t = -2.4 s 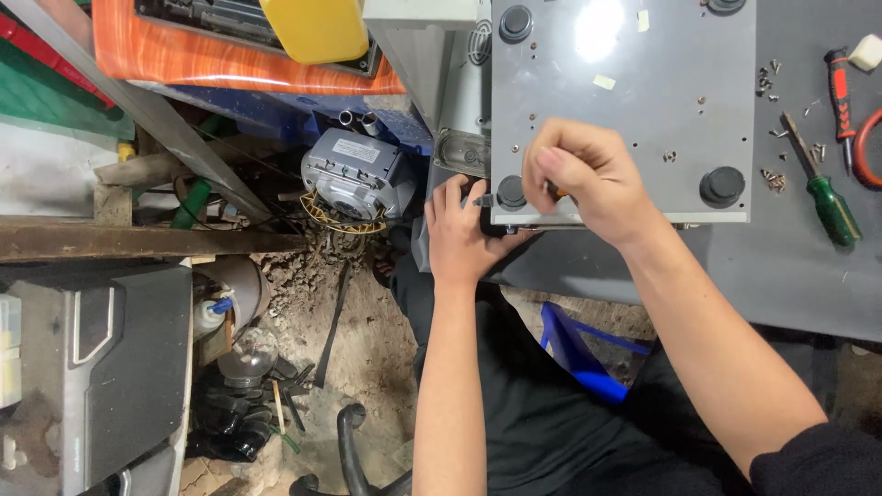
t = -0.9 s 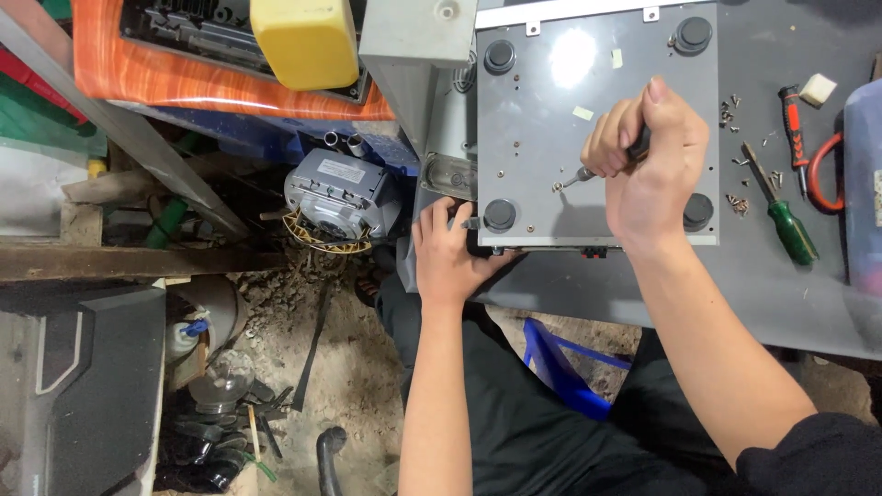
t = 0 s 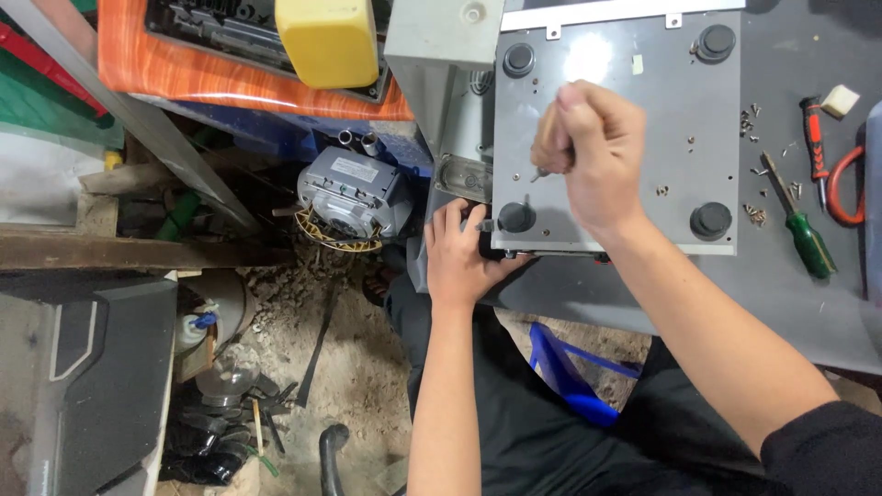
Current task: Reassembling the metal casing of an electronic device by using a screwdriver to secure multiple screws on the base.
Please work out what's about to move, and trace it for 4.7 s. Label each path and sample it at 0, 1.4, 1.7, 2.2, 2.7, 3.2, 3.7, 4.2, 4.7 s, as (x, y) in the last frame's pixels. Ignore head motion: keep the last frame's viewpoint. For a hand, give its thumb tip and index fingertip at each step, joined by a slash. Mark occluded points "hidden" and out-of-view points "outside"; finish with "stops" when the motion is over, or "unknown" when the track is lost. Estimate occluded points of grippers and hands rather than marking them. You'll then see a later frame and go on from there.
orange and black screwdriver: (549, 165) (514, 174) (509, 171) (500, 167) (519, 168) (518, 147) (520, 158) (521, 170) hidden
right hand: (568, 96)/(568, 147) (518, 113)/(533, 163) (500, 117)/(540, 154) (469, 134)/(489, 163) (500, 100)/(534, 154) (486, 108)/(502, 148) (501, 145)/(554, 149) (530, 97)/(534, 158) (471, 135)/(501, 165)

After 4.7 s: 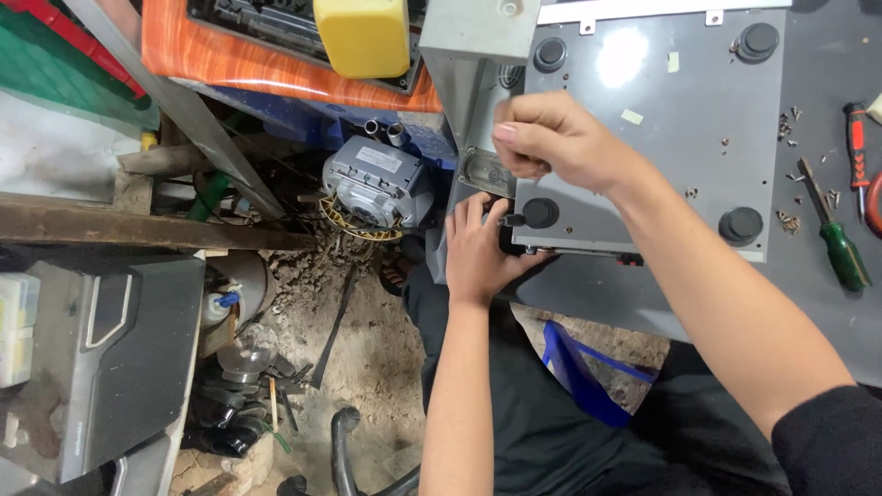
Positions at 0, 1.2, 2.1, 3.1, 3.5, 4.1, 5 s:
orange and black screwdriver: hidden (555, 140) (570, 160) (546, 145) (559, 160) (563, 147) (553, 155)
right hand: (501, 128)/(529, 159) (559, 69)/(556, 124) (548, 106)/(572, 164) (523, 93)/(536, 146) (546, 109)/(573, 152) (579, 90)/(566, 135) (561, 98)/(554, 133)

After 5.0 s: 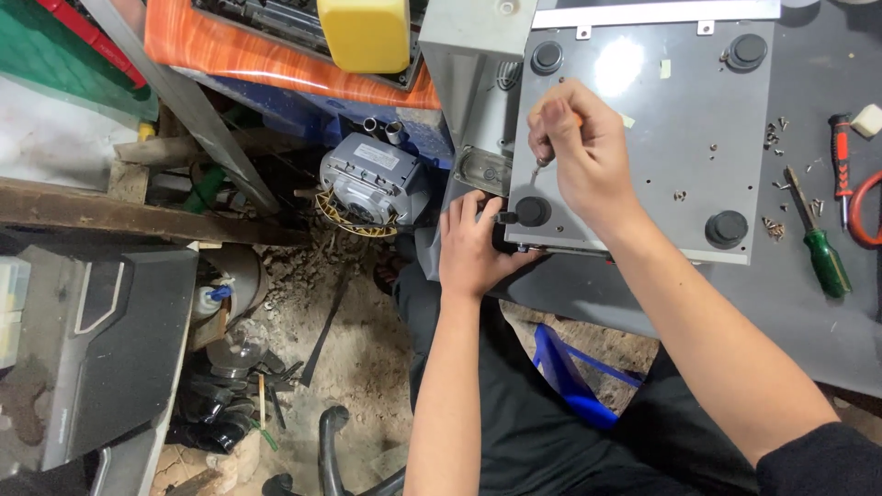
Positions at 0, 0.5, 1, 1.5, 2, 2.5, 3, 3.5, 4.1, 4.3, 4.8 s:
orange and black screwdriver: (546, 154) (540, 166) (561, 144) (539, 169) (558, 146) (552, 148) (545, 150) (562, 134) (542, 161) (568, 140) (573, 139)
right hand: (554, 98)/(547, 134) (533, 99)/(558, 154) (549, 101)/(551, 133) (537, 97)/(553, 159) (547, 97)/(550, 149) (532, 99)/(560, 158) (529, 120)/(520, 147) (549, 88)/(572, 132) (553, 82)/(558, 135) (573, 80)/(574, 135) (567, 87)/(577, 135)

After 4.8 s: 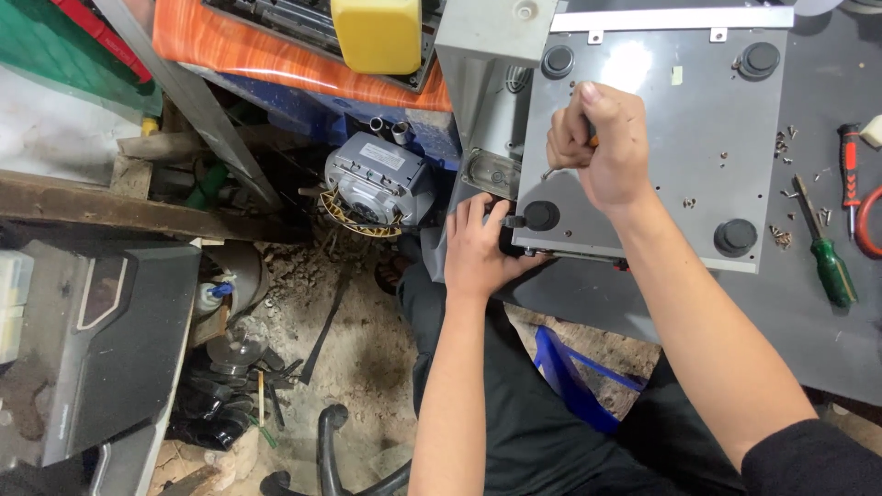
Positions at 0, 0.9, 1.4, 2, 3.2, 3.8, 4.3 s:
orange and black screwdriver: (584, 145) (564, 151) (553, 154) hidden (545, 178) (566, 158) hidden
right hand: (580, 93)/(588, 141) (539, 112)/(568, 152) (539, 130)/(547, 155) (533, 122)/(574, 158) (549, 114)/(562, 171) (531, 123)/(566, 155) (517, 128)/(566, 159)

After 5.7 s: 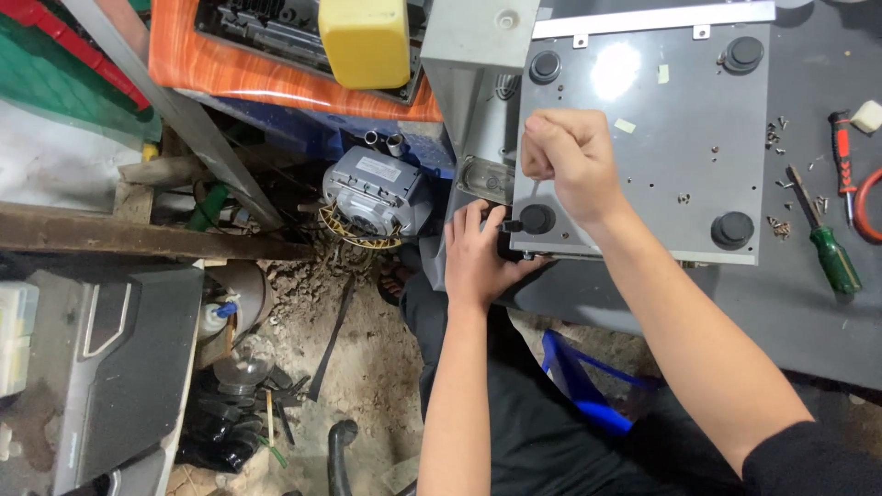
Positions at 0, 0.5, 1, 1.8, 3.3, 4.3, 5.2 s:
orange and black screwdriver: hidden hidden (558, 147) (549, 147) hidden (541, 170) (556, 144)
right hand: (529, 117)/(551, 166) (487, 147)/(493, 185) (535, 113)/(554, 161) (530, 108)/(535, 145) (566, 118)/(565, 172) (530, 100)/(550, 165) (548, 104)/(538, 124)

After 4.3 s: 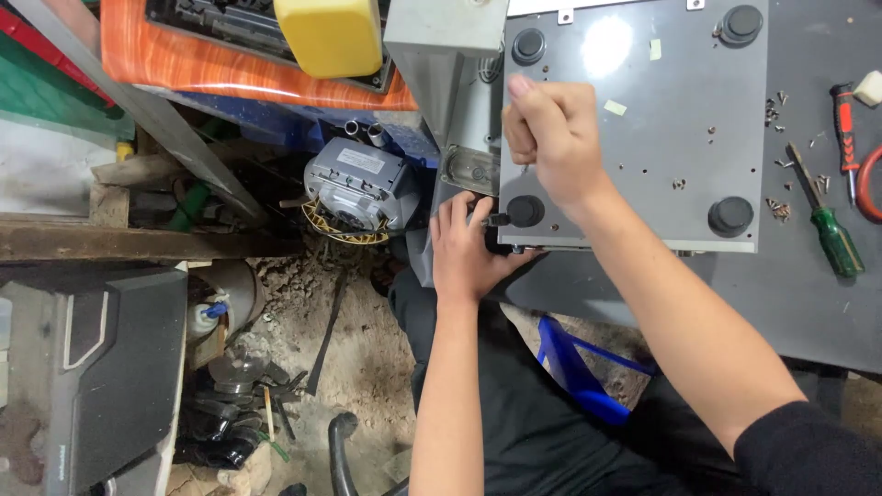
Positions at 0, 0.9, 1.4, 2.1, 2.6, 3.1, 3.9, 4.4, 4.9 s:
orange and black screwdriver: (528, 164) (543, 136) (543, 149) (521, 159) (552, 151) (543, 141) (548, 151) (551, 157) (538, 158)
right hand: (514, 87)/(538, 158) (532, 92)/(523, 114) (564, 76)/(574, 138) (529, 117)/(517, 138) (549, 114)/(552, 149) (533, 124)/(537, 148) (509, 144)/(543, 182) (570, 100)/(575, 144) (530, 76)/(565, 126)

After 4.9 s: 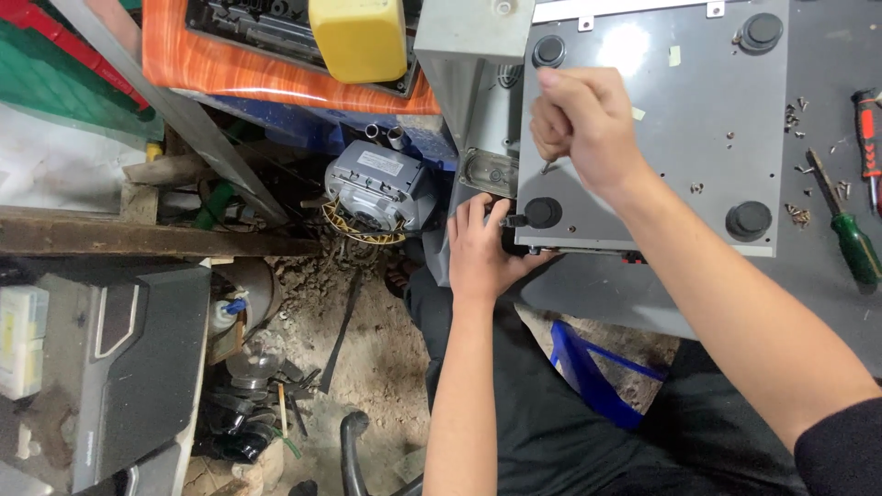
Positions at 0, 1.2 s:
right hand: (547, 81)/(582, 129) (584, 190)/(605, 245)

